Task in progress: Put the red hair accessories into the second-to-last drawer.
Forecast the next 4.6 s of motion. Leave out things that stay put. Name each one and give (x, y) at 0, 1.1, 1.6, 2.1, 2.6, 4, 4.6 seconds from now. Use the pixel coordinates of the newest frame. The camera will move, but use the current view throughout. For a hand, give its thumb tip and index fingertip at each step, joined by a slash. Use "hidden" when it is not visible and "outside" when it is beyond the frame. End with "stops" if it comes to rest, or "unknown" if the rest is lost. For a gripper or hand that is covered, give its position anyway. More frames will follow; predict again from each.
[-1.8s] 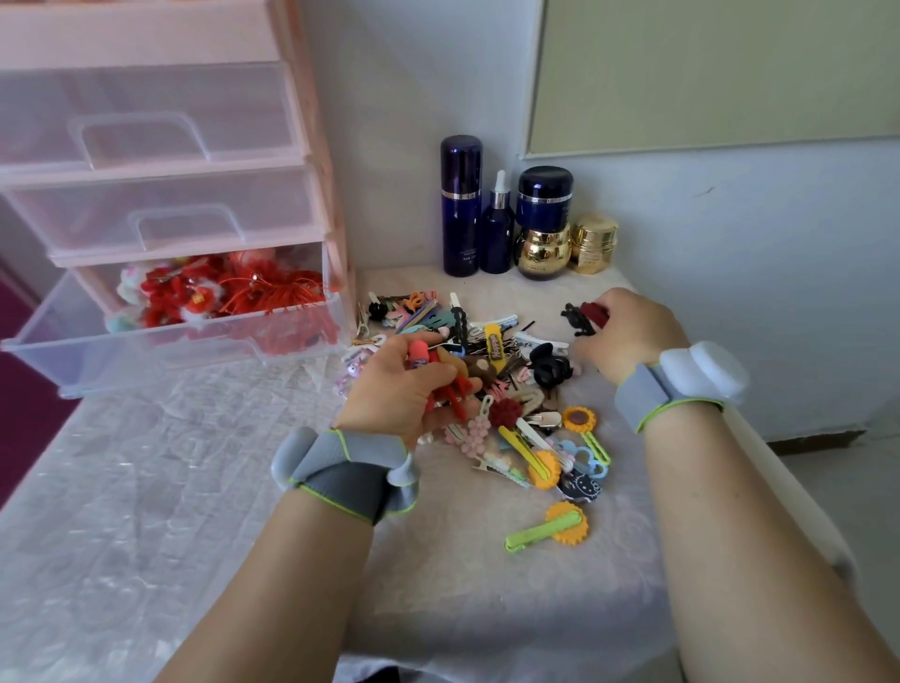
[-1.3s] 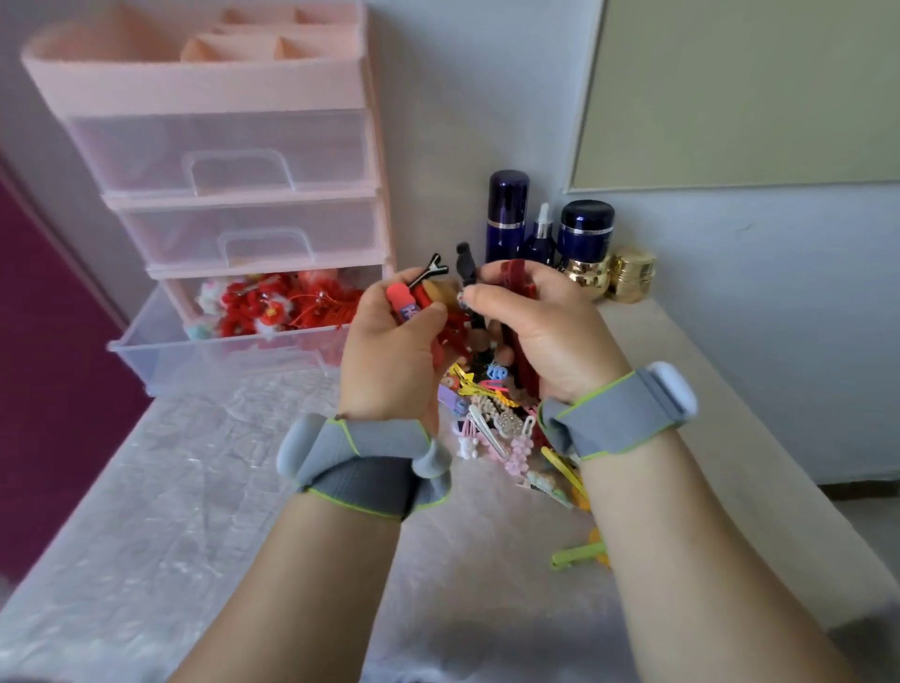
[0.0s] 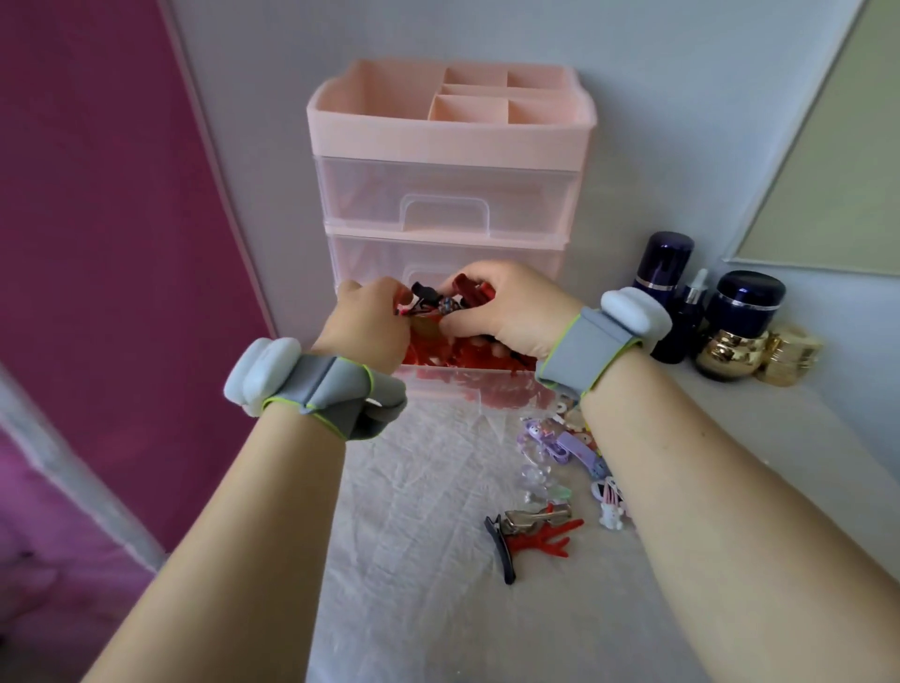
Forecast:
bunch of red hair clips: (419, 307) (434, 337) (455, 352) (455, 352) hidden hidden hidden
dark red hair clips: (467, 293) (484, 288) (518, 318) (495, 349) hidden hidden hidden
red antler hair clip: (532, 542) (532, 542) (532, 542) (532, 542) (532, 542) (551, 546) (553, 530)
glasses-shaped metal hair clip: (534, 518) (534, 518) (534, 518) (534, 518) (534, 518) (554, 508) (604, 493)
left hand: (394, 306)/(403, 281) (428, 322)/(446, 306) (416, 334)/(434, 337) (428, 336)/(440, 335) (466, 328)/(453, 345) (547, 502)/(543, 483) (551, 529)/(545, 506)
right hand: (437, 323)/(435, 294) (474, 306)/(472, 277) (504, 328)/(507, 307) (486, 341)/(504, 338) (489, 325)/(511, 348) (553, 502)/(537, 487) (624, 465)/(611, 463)

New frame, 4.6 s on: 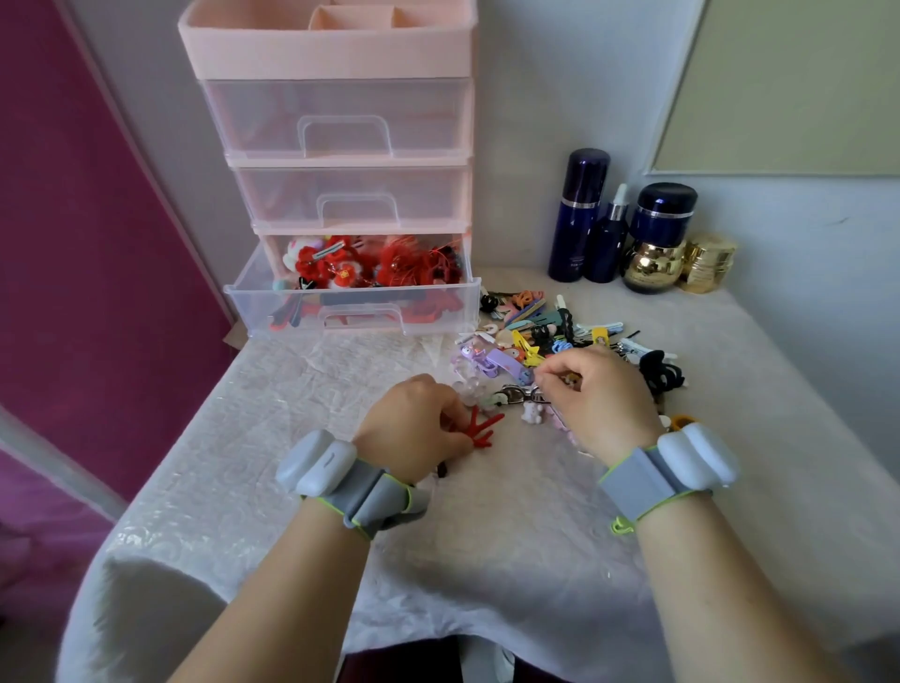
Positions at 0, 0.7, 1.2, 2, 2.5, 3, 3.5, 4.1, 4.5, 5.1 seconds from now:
red antler hair clip: (475, 430) (477, 316) (404, 224) hidden hidden hidden hidden hidden hidden hidden
black claw clip: (661, 373) (661, 373) (661, 373) (661, 373) (661, 373) (661, 373) (661, 373) (644, 364) (667, 359) (660, 361)
left hand: (475, 430)/(472, 412) (461, 333)/(455, 302) (363, 239)/(373, 228) (437, 283)/(426, 297) (434, 273)/(440, 262) (454, 278)/(458, 258) (479, 309)/(494, 282) (565, 394)/(580, 356) (545, 396)/(545, 382) (589, 426)/(580, 411)
right hand: (541, 368)/(531, 369) (489, 313)/(483, 306) (437, 226)/(431, 214) (526, 248)/(513, 246) (567, 260)/(556, 259) (630, 280)/(617, 280) (692, 318)/(667, 306) (623, 364)/(629, 339) (655, 346)/(649, 330) (639, 344)/(644, 333)

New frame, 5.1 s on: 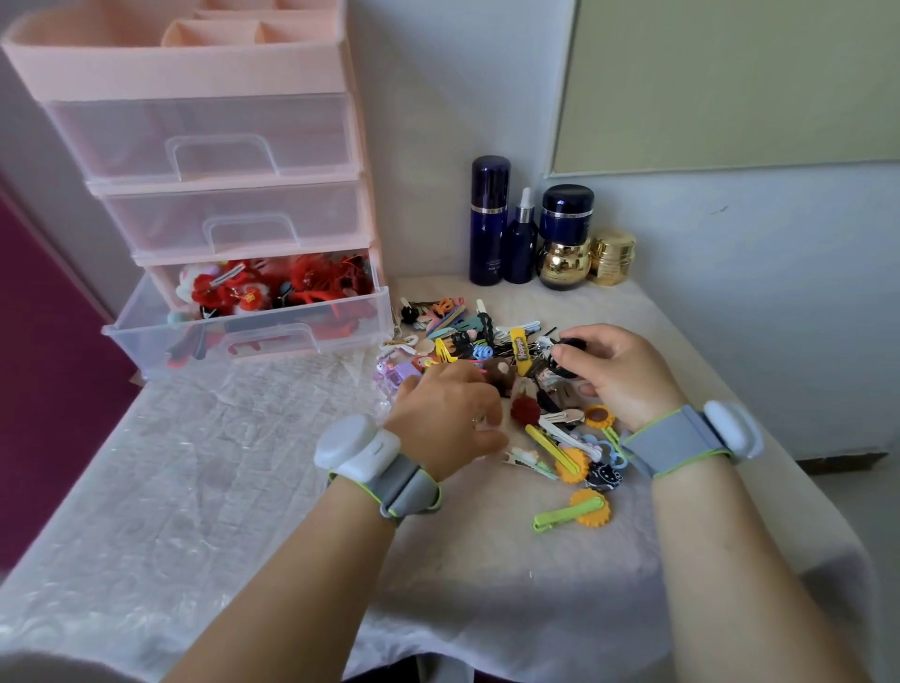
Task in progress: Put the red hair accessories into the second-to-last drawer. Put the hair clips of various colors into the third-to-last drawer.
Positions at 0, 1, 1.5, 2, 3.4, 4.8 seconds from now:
clear plastic drawer: (250, 328) (250, 328) (250, 325) (257, 296) (299, 273) hidden
clear plastic drawer: (239, 220) (239, 220) (239, 220) (239, 220) (234, 220) (214, 282)
black claw clip: (568, 356) (443, 286) (357, 316) hidden hidden hidden
left hand: (508, 428)/(501, 414) (341, 353)/(318, 325) (323, 351)/(303, 322) (324, 338)/(278, 279) (237, 196)/(243, 216) (393, 409)/(399, 382)
right hand: (548, 342)/(553, 331) (438, 291)/(435, 259) (335, 276)/(349, 290) (349, 286)/(362, 229) (378, 309)/(343, 310) (447, 400)/(439, 390)

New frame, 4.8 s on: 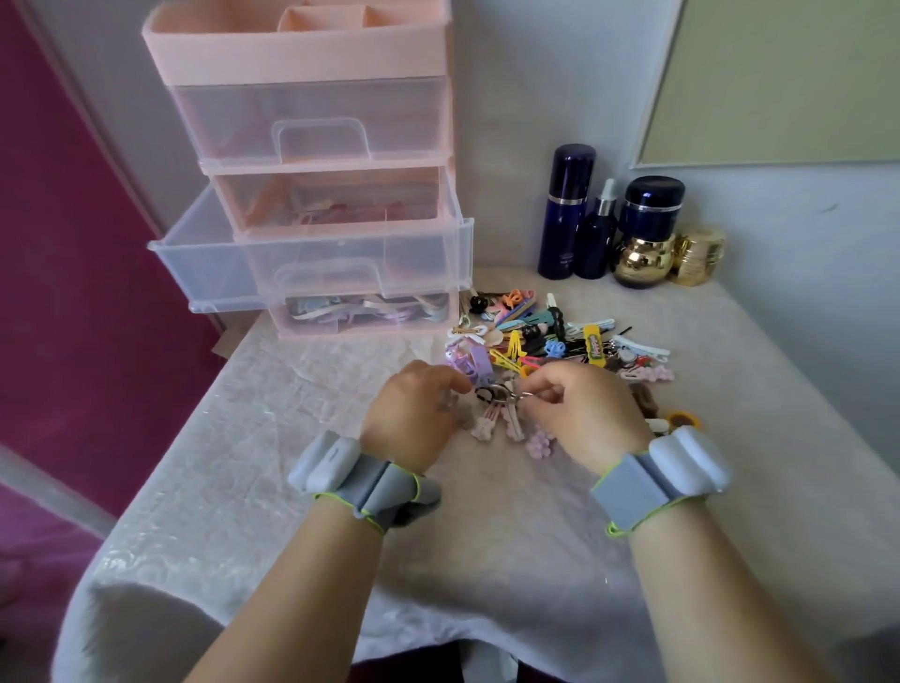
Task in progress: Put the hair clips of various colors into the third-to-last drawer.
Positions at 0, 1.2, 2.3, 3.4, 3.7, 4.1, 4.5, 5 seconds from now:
glasses-shaped metal hair clip: (501, 394) (489, 365) (460, 396) (478, 373) (501, 382) (503, 384) stops
pink flower hair clip: (540, 444) (540, 444) (540, 444) (540, 444) (540, 444) (559, 416) (555, 417) hidden
mint and white hair clip: (602, 464) (602, 464) (602, 464) (602, 464) (602, 464) (602, 464) (588, 451) (557, 406)
left hand: (464, 400)/(470, 374) (431, 357)/(474, 367) (484, 400)/(457, 385) (528, 387)/(531, 383) (546, 399)/(531, 376) (566, 414)/(562, 381) (555, 418)/(551, 389) (538, 404)/(527, 386)
right hand: (518, 395)/(510, 385) (518, 361)/(523, 360) (493, 402)/(493, 382) (536, 382)/(526, 377) (586, 372)/(580, 365) (580, 415)/(589, 414) (568, 455)/(572, 434) (541, 384)/(543, 383)

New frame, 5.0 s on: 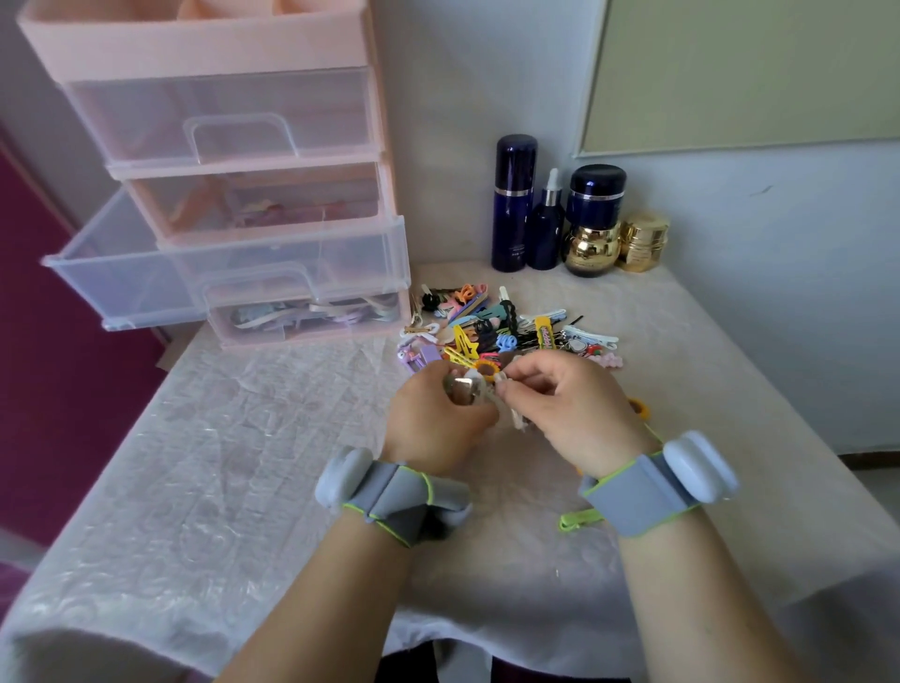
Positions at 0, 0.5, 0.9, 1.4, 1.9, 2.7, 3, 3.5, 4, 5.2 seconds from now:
glasses-shaped metal hair clip: (460, 386) (412, 362) (367, 178) (252, 98) (330, 235) stops
mint and white hair clip: (509, 400) (473, 377) (424, 179) (372, 225) (337, 255) stops
sunflower clip with yellow stem: (553, 460) (553, 460) (553, 460) (553, 460) (553, 460) (553, 460) (553, 460) (569, 458) (560, 437) (549, 377)
left hand: (490, 398)/(479, 381) (465, 371)/(456, 360) (422, 184)/(424, 187) (288, 146)/(282, 147) (275, 224)/(282, 199) (460, 232)/(490, 225) (534, 378)/(556, 368) (556, 440)/(578, 433) (537, 428)/(550, 422) (566, 401)/(577, 391)
right hand: (491, 378)/(493, 377) (465, 355)/(454, 347) (427, 173)/(404, 159) (298, 149)/(293, 161) (311, 151)/(292, 144) (483, 241)/(479, 246) (564, 363)/(560, 366) (574, 438)/(578, 407) (598, 429)/(589, 418) (606, 441)/(607, 423)

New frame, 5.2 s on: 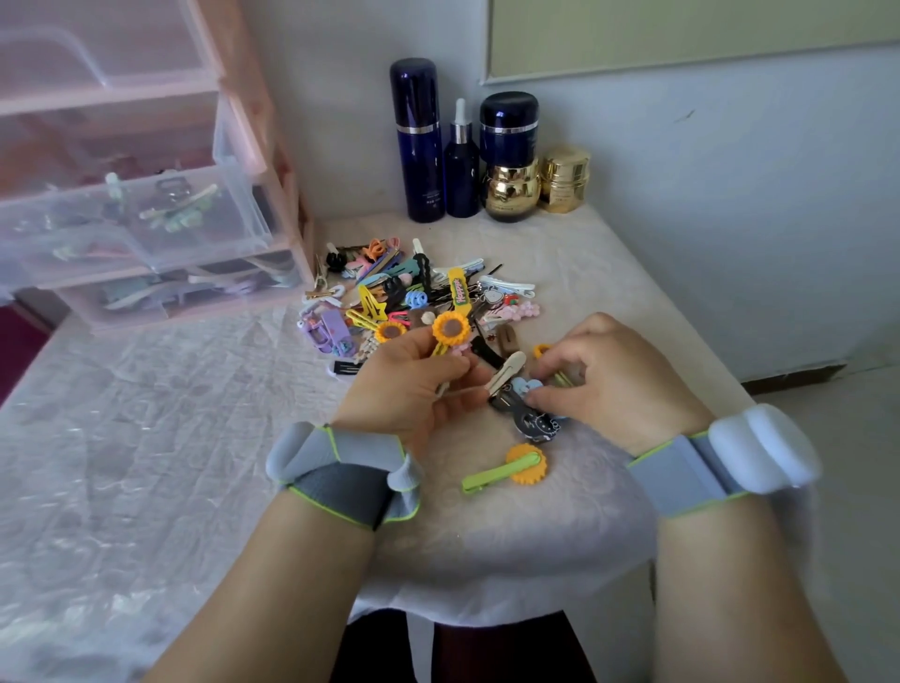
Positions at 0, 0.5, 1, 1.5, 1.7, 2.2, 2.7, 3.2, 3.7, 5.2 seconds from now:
sunflower clip with yellow stem: (449, 334) (499, 380) (506, 403) (397, 320) (403, 324) (431, 334) (383, 341) (371, 337) (423, 350) (382, 344)
sunflower clip with green stem: (510, 469) (510, 469) (510, 469) (510, 469) (510, 469) (510, 469) (510, 469) (475, 464) (511, 372) (436, 364)
sunflower clip with green stem: (551, 362) (551, 362) (551, 362) (551, 362) (551, 362) (551, 362) (551, 362) (551, 362) hidden (435, 338)
light blue hair clip: (527, 386) (548, 353) (550, 359) (556, 332) (543, 329) (497, 349) (438, 347) (426, 346) (486, 373) hidden
black patterned hair clip: (536, 424) (536, 424) (531, 414) (424, 299) (433, 306) (462, 317) (402, 326) (392, 322) (452, 335) (393, 330)
left hand: (472, 357)/(480, 347) (512, 385)/(518, 378) (507, 396)/(521, 378) (441, 312)/(441, 331) (460, 321)/(473, 319) (497, 336)/(513, 341) (447, 334)/(459, 325) (437, 331)/(448, 331) (484, 346)/(505, 350) (448, 333)/(449, 322)
right hand: (517, 395)/(519, 376) (538, 343)/(543, 351) (545, 339)/(541, 337) (564, 316)/(561, 313) (553, 314)/(552, 309) (505, 338)/(505, 332) (467, 454)/(476, 390) (458, 481)/(462, 457) (486, 338)/(501, 338) (526, 310)/(504, 293)

